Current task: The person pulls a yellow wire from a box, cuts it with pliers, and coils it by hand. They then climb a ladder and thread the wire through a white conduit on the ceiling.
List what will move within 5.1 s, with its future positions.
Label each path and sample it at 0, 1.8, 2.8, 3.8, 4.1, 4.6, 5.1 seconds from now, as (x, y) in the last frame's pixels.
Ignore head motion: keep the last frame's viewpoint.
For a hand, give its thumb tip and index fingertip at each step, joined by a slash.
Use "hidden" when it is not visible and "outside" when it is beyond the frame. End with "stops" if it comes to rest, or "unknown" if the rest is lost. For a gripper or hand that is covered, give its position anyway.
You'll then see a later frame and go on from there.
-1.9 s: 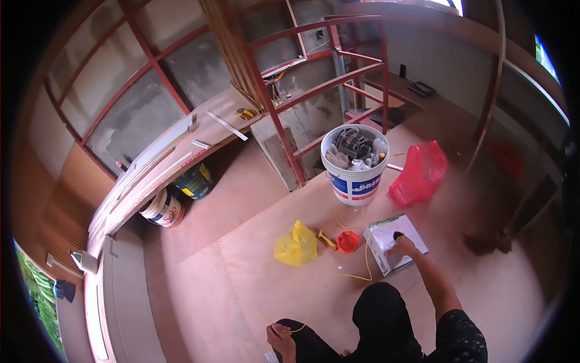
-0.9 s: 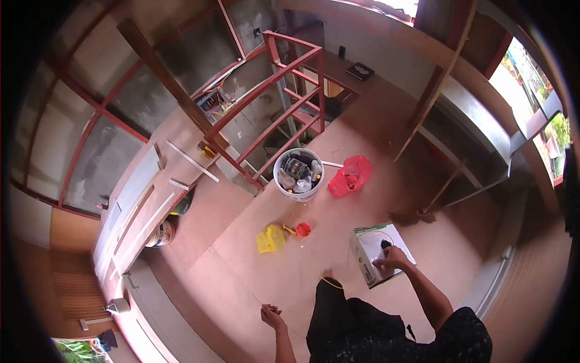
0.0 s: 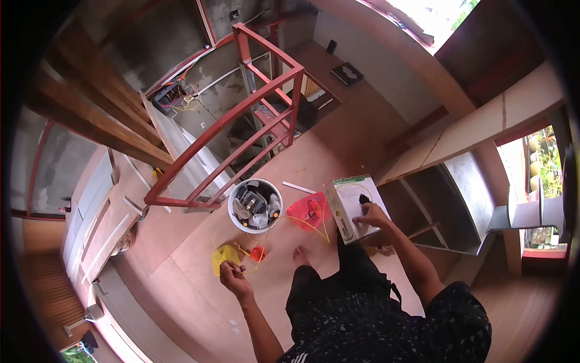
white cardboard wire box: (358, 208) (295, 121) stops
yellow wire: (299, 221) (308, 138) (314, 99) (343, 44) (347, 21) (343, 49) (355, 46)
left hand: (222, 265)/(230, 267) (327, 170)/(327, 172) (309, 140)/(317, 142) outside/(297, 2) outside (357, 9)/(363, 14) (377, 18)/(381, 23)
right hand: (353, 221)/(363, 208) (303, 125)/(301, 121) (401, 221)/(403, 224) (395, 200)/(381, 197) (389, 200)/(386, 201) (391, 166)/(389, 167) (399, 157)/(400, 158)

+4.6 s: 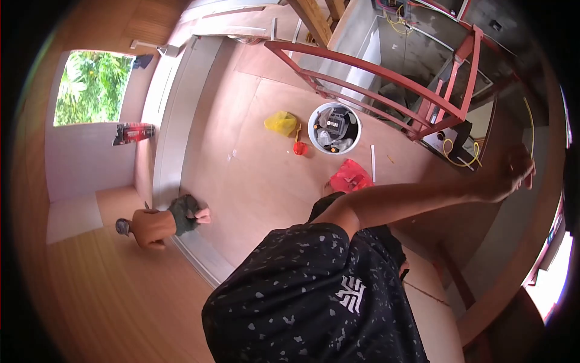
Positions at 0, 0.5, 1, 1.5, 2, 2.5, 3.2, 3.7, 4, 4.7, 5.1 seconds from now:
yellow wire: (473, 156) (488, 172) (418, 165) (360, 152) (329, 152) (320, 152) (337, 138) (329, 148) (322, 154) stops
black tool pouch with strap: (336, 124) (336, 124) (336, 124) (336, 124) (336, 124) (335, 132) (318, 160) (313, 173) (310, 178) (306, 181) (307, 184)
left hand: (530, 161)/(528, 173) (532, 196)/(528, 204) (410, 190)/(410, 196) (338, 178)/(341, 181) (318, 176)/(322, 180) (308, 167)/(308, 165) (314, 162)/(310, 155) (310, 176)/(311, 166) (306, 180)/(307, 173) (301, 182)/(303, 174) (300, 183)/(303, 175)
right hand: (403, 249)/(403, 248) (414, 257)/(415, 258) (460, 199)/(461, 195) (377, 165)/(379, 164) (338, 126)/(346, 125) (331, 148)/(337, 137) (324, 176)/(324, 160) (340, 133)/(343, 134) (336, 130)/(338, 130) (334, 132)/(337, 136) (332, 126)/(336, 131)

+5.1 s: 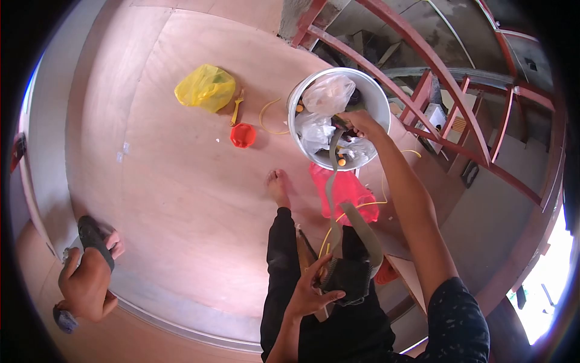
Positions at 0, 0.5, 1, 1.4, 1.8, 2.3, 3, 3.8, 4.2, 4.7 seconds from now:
yellow wire: (362, 205) (373, 227) (371, 227) (381, 221) (393, 219) (416, 165) (423, 155) (384, 186) (377, 189) (369, 197)
black tool pouch with strap: (348, 280) (368, 313) (371, 316) (375, 308) (373, 300) (338, 179) (346, 120) stops
yellow-handled pliers: hidden hidden hidden (355, 137) (367, 140) (464, 173) (451, 211) (346, 203) (336, 219) (335, 212)
black and red wire stripper: hidden hidden hidden (360, 143) (378, 151) (469, 197) (456, 237) (359, 236) (340, 241) (339, 242)
left hand: (346, 294)/(329, 255) (355, 324)/(368, 293) (361, 329)/(374, 296) (368, 324)/(368, 286) (365, 316)/(356, 277) (333, 195)/(304, 185) (370, 202)/(362, 183) (338, 227)/(347, 222) (349, 258)/(342, 234) (334, 266)/(335, 240)
right hand: (340, 113)/(345, 125) (333, 120)/(340, 120) (339, 116)/(345, 116) (363, 127)/(371, 129) (398, 138)/(399, 147) (492, 201)/(490, 205) (479, 237)/(476, 238) (408, 241)/(407, 239) (363, 265)/(368, 251) (337, 252)/(350, 226)

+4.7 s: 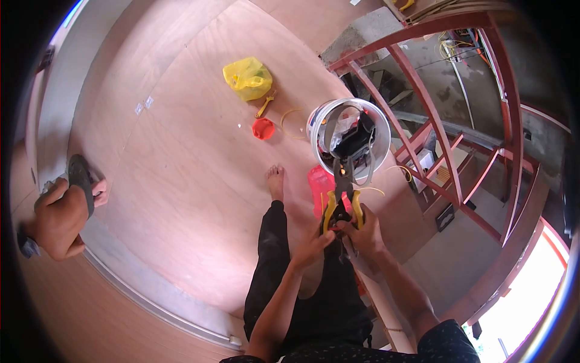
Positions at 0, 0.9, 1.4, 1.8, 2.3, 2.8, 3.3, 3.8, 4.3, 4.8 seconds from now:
yellow wire: (370, 189) (298, 229) (417, 202) (395, 239) (448, 260) (445, 224) (423, 138) (387, 151) (389, 149) (447, 179)
yellow-handled pliers: (343, 195) (293, 140) (370, 192) (453, 251) (435, 278) (426, 215) (453, 113) (391, 25) (384, 23) (381, 29)
black and red wire stripper: (341, 218) (302, 187) (353, 218) (352, 245) (403, 289) (417, 223) (445, 108) (382, 23) (376, 23) (380, 30)
left hand: (336, 232)/(337, 217) (275, 210)/(283, 209) (344, 230)/(352, 230) (351, 253)/(354, 254) (412, 276)/(412, 274) (415, 234)/(410, 233) (422, 162)/(416, 169) (381, 188)/(383, 198) (388, 190)/(390, 195) (433, 226)/(431, 224)
right hand: (339, 224)/(349, 211) (298, 165)/(310, 154) (370, 216)/(380, 201) (443, 293)/(445, 268) (433, 311)/(432, 295) (418, 257)/(425, 231) (442, 136)/(456, 119) (393, 43)/(401, 33) (386, 43)/(398, 31) (461, 156)/(461, 149)

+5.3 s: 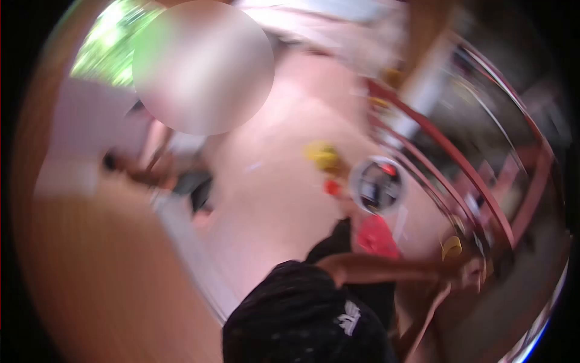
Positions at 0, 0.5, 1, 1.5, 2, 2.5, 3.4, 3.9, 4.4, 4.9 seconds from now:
yellow wire: (452, 246) (496, 313) (500, 306) (522, 287) (530, 268) (506, 266) hidden hidden hidden hidden
left hand: (476, 278)/(478, 280) (513, 211)/(511, 193) (504, 216)/(499, 206) (502, 214)/(499, 204) (532, 201)/(527, 184) (534, 198)/(533, 181) (534, 190)/(527, 178) stops
right hand: (437, 278)/(435, 276) (494, 339)/(490, 336) (494, 328)/(491, 329) (517, 313)/(513, 317) (526, 292)/(521, 296) (507, 285)/(504, 289) unknown

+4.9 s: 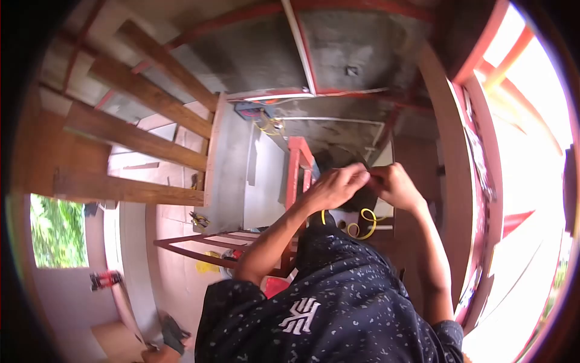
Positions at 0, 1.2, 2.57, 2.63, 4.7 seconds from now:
yellow wire: (367, 218) (359, 128) (388, 205) (374, 208) (307, 186)
left hand: (367, 174)/(362, 172) (234, 136)/(240, 140) (293, 208)/(283, 206) (292, 208)/(283, 206) (175, 158)/(185, 143)
right hand: (368, 183)/(372, 181) (380, 192)/(381, 196) (454, 237)/(444, 249) (448, 230)/(439, 239) (361, 157)/(374, 154)

